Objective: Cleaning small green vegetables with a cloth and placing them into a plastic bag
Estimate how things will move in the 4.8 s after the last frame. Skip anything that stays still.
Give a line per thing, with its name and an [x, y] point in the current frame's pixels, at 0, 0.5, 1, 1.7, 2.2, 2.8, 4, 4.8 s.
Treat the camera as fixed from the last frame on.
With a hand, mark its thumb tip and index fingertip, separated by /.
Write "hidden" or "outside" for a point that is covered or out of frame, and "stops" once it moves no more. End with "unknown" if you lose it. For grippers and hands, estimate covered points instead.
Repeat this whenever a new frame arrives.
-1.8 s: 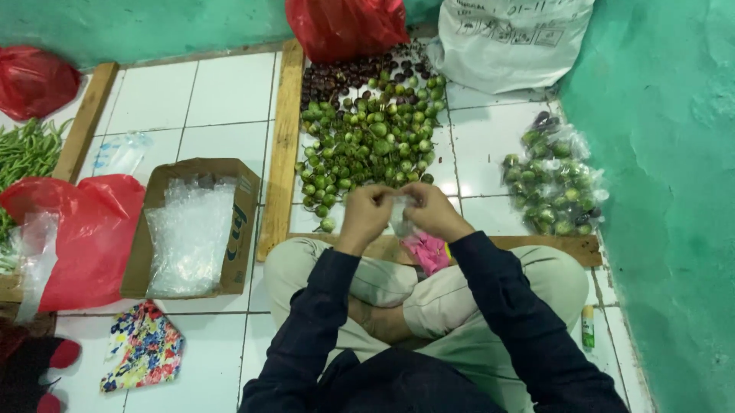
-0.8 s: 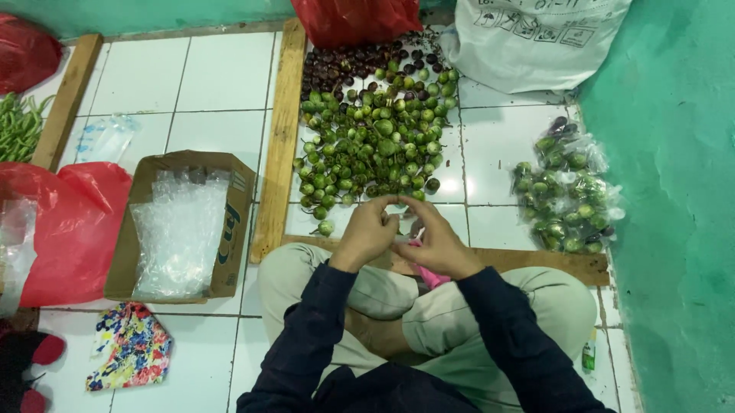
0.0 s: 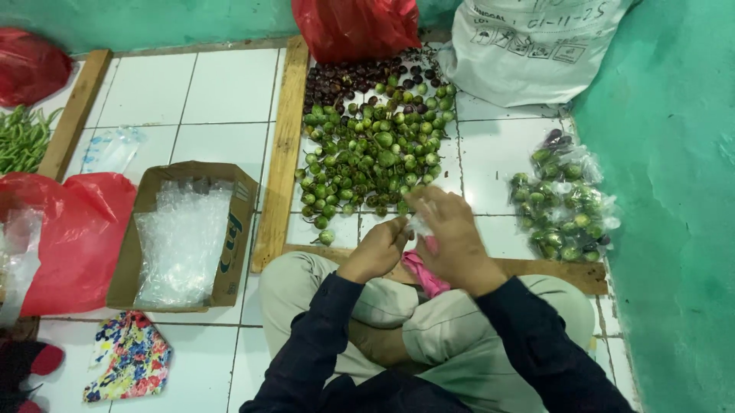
small clear plastic bag of green eggplants: [416, 229] [428, 202] [419, 302] [424, 254] [443, 246] [460, 243] [455, 242] [536, 198]
left hand: [406, 235]/[412, 237] [425, 227]/[433, 218] [417, 279]/[416, 284] [415, 246]/[426, 237] [441, 243]/[444, 237] [462, 240]/[459, 245] [457, 222]/[453, 238] [495, 236]/[484, 225]
right hand: [420, 237]/[405, 194] [436, 237]/[440, 252] [405, 275]/[405, 267] [425, 255]/[423, 238] [450, 247]/[448, 235] [471, 240]/[463, 235] [464, 237]/[462, 231] [550, 169]/[549, 171]

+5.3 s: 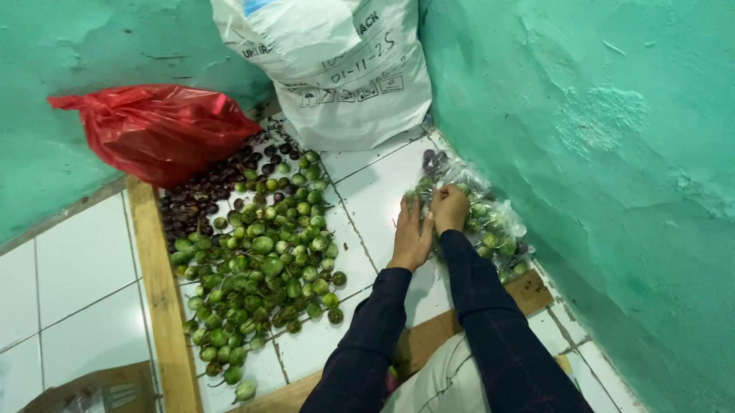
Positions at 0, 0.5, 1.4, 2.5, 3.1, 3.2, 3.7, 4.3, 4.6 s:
pink cloth: [392, 380] [392, 380] [359, 383] [342, 379] [350, 398] [346, 386] [335, 385] [321, 370] [345, 336]
left hand: [432, 212]/[416, 198] [409, 246]/[409, 238] [344, 378]/[338, 371] [324, 376]/[327, 359] outside/[337, 378] [335, 391]/[344, 383] [317, 366]/[329, 362] [317, 374]/[319, 364] [335, 368]/[339, 359]
right hand: [437, 192]/[439, 192] [432, 189]/[443, 178] [341, 372]/[366, 352] [338, 353]/[354, 345] [336, 367]/[348, 341] [360, 333]/[368, 322] [335, 357]/[339, 349] [335, 351]/[334, 345] [342, 310]/[339, 299]

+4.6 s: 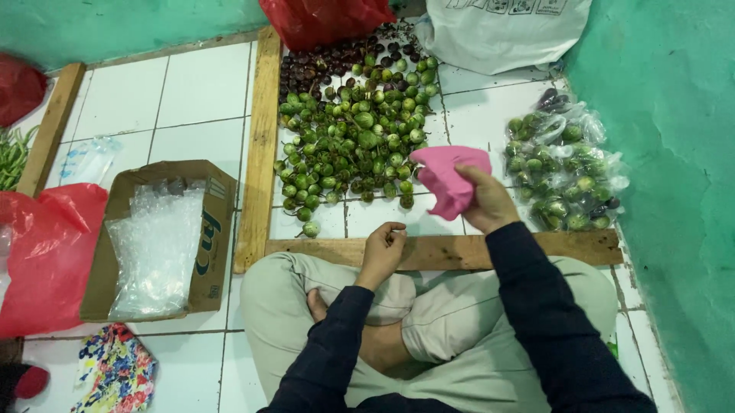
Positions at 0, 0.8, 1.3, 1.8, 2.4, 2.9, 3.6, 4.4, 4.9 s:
pink cloth: [449, 178] [440, 173] [453, 134] [413, 176] [412, 177] [396, 198] [406, 197] [469, 166] [393, 209]
small green eggplant: hidden [354, 140] [385, 147] [404, 184] [403, 194] [388, 206] [385, 202] [399, 218] [383, 228]
left hand: [400, 232]/[405, 229] [378, 134]/[353, 135] [404, 151]/[390, 145] [402, 194]/[398, 173] [405, 203]/[401, 189] [384, 208]/[387, 195] [385, 205]/[381, 186] [398, 223]/[398, 203] [364, 217]/[369, 195]
right hand: [453, 158]/[447, 155] [451, 160]/[445, 159] [438, 157]/[434, 147] [413, 167]/[396, 172] [423, 175]/[408, 179] [391, 203]/[385, 196] [398, 195]/[395, 200] [461, 159]/[457, 165] [390, 204]/[382, 217]

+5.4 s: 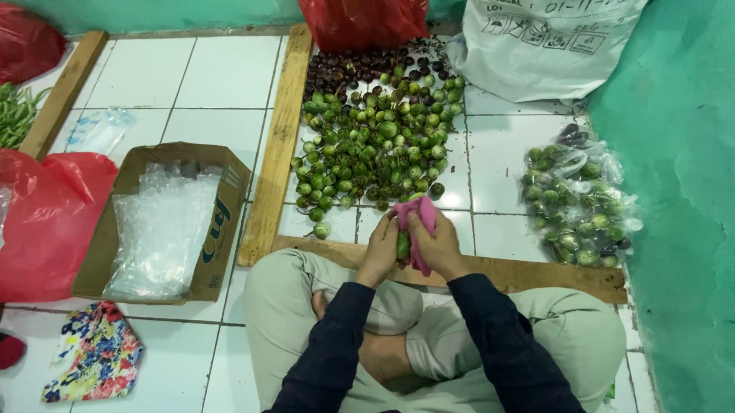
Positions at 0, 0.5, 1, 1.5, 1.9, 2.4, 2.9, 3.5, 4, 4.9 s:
pink cloth: [418, 226] [427, 205] [402, 227] [411, 238] [417, 229] [404, 225] [395, 218] [416, 222] [411, 222] [408, 240]
small green eggplant: [402, 244] [397, 224] [386, 230] [394, 231] [392, 235] [384, 224] [379, 226] [387, 226] [393, 233] [392, 234]
left hand: [399, 220]/[404, 209] [390, 211]/[404, 208] [377, 212]/[393, 214] [409, 222]/[400, 210] [376, 210]/[396, 214] [381, 210]/[398, 212] [370, 206]/[391, 201] [364, 210]/[383, 205] [382, 219]/[398, 217] [380, 209]/[401, 205]
right hand: [411, 218]/[409, 225] [402, 210]/[403, 208] [388, 229]/[398, 211] [404, 217]/[393, 228] [426, 211]/[410, 233] [391, 228]/[391, 211] [383, 228]/[387, 202] [424, 209]/[415, 216] [406, 209]/[405, 212] [401, 215]/[391, 217]

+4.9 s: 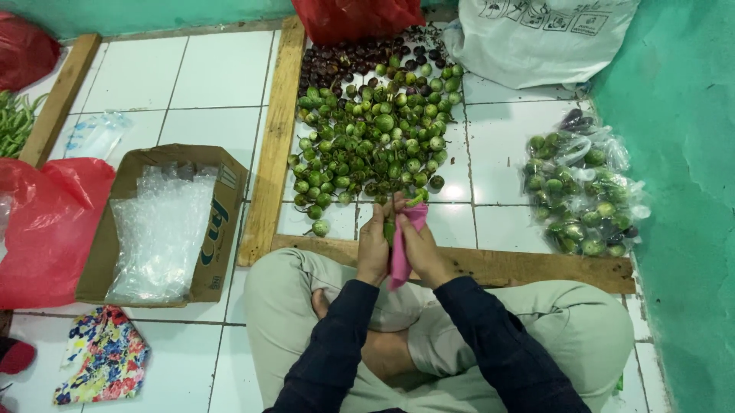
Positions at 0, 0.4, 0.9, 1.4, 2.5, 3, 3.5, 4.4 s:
pink cloth: [405, 237] [404, 236] [391, 242] [389, 236] [393, 232] [404, 237] [413, 228] [423, 223]
small green eggplant: [389, 231] [383, 236] hidden hidden [377, 227] [387, 238] [395, 238] [407, 238]
left hand: [376, 206]/[397, 201] [359, 203]/[389, 193] [362, 206]/[386, 208] [357, 219]/[378, 223] [370, 216]/[382, 213] [390, 206]/[401, 212] [395, 210]/[408, 227] [405, 211]/[401, 197]
right hand: [397, 212]/[387, 215] [397, 218]/[392, 227] [382, 229]/[380, 231] [383, 237]/[377, 237] [383, 227]/[369, 232] [406, 217]/[393, 236] [404, 217]/[408, 234] [407, 214]/[410, 213]

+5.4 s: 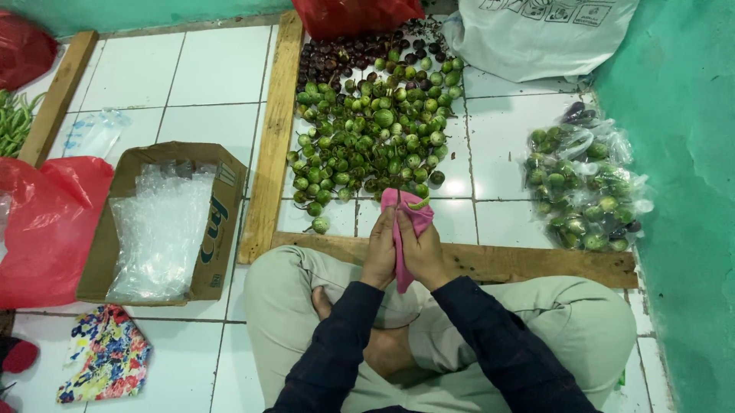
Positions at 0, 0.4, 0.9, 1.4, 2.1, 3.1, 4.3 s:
pink cloth: [405, 229] [404, 226] [408, 236] [402, 238] [414, 233] [411, 227] [428, 218]
small green eggplant: [396, 228] [393, 225] [392, 231] [393, 230] [395, 228] [390, 227] [408, 208]
left hand: [389, 211]/[404, 207] [381, 213]/[401, 212] [381, 209]/[390, 189] [381, 209]/[398, 207] [401, 223]/[404, 200] [385, 212]/[398, 215] [407, 219]/[404, 200]
right hand: [396, 216]/[396, 205] [410, 210]/[396, 224] [403, 215]/[398, 229] [386, 223]/[389, 221] [397, 209]/[397, 203] [399, 215]/[393, 215] [433, 198]/[423, 225]

